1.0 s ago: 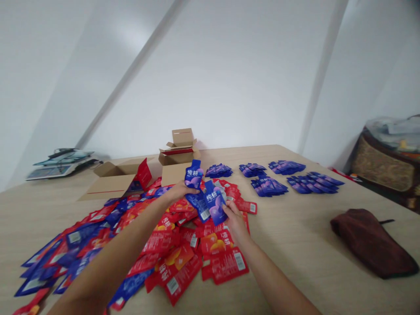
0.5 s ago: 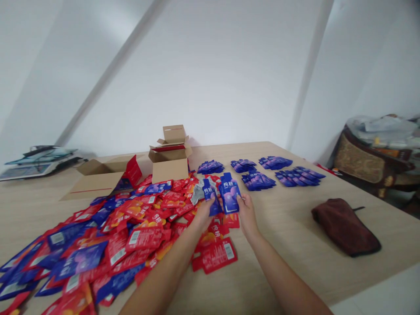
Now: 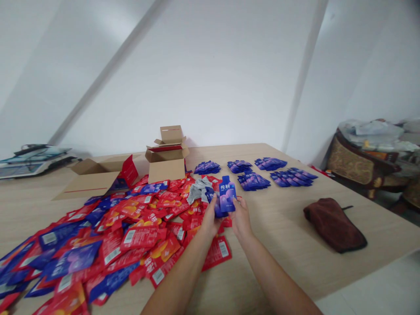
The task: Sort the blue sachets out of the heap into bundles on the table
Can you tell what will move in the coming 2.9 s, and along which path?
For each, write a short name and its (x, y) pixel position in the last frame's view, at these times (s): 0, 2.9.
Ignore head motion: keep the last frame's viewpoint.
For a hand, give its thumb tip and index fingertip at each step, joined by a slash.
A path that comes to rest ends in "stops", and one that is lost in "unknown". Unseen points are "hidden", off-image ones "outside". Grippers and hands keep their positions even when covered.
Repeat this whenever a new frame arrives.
bunch of blue sachets: (225, 197) (220, 206)
left hand: (217, 196)/(221, 197) (211, 193)/(211, 182)
right hand: (234, 198)/(234, 199) (221, 208)/(228, 199)

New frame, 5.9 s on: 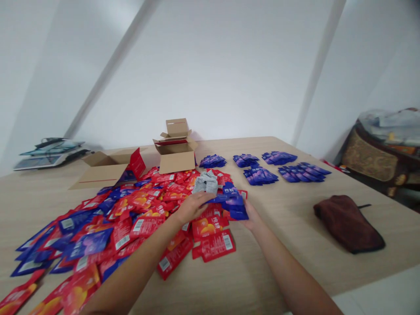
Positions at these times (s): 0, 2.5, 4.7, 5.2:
bunch of blue sachets: (232, 202) (262, 206) (244, 194) (246, 196)
left hand: (208, 205)/(217, 198) (253, 197)/(249, 191) (215, 189)/(214, 186) (152, 177)/(153, 171)
right hand: (234, 196)/(229, 198) (257, 212)/(261, 201) (241, 200)/(245, 189) (242, 200)/(249, 189)

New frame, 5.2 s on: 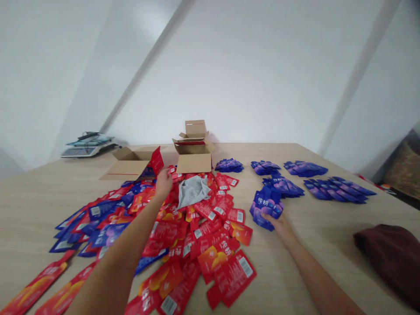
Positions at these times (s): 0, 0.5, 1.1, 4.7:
bunch of blue sachets: (266, 207) (267, 207) (258, 205) (261, 215)
left hand: (170, 175)/(172, 170) (167, 180)/(167, 176) (238, 185)/(238, 179) (224, 169)/(227, 161)
right hand: (262, 212)/(270, 200) (263, 210)/(268, 200) (261, 206)/(259, 197) (241, 169)/(230, 164)

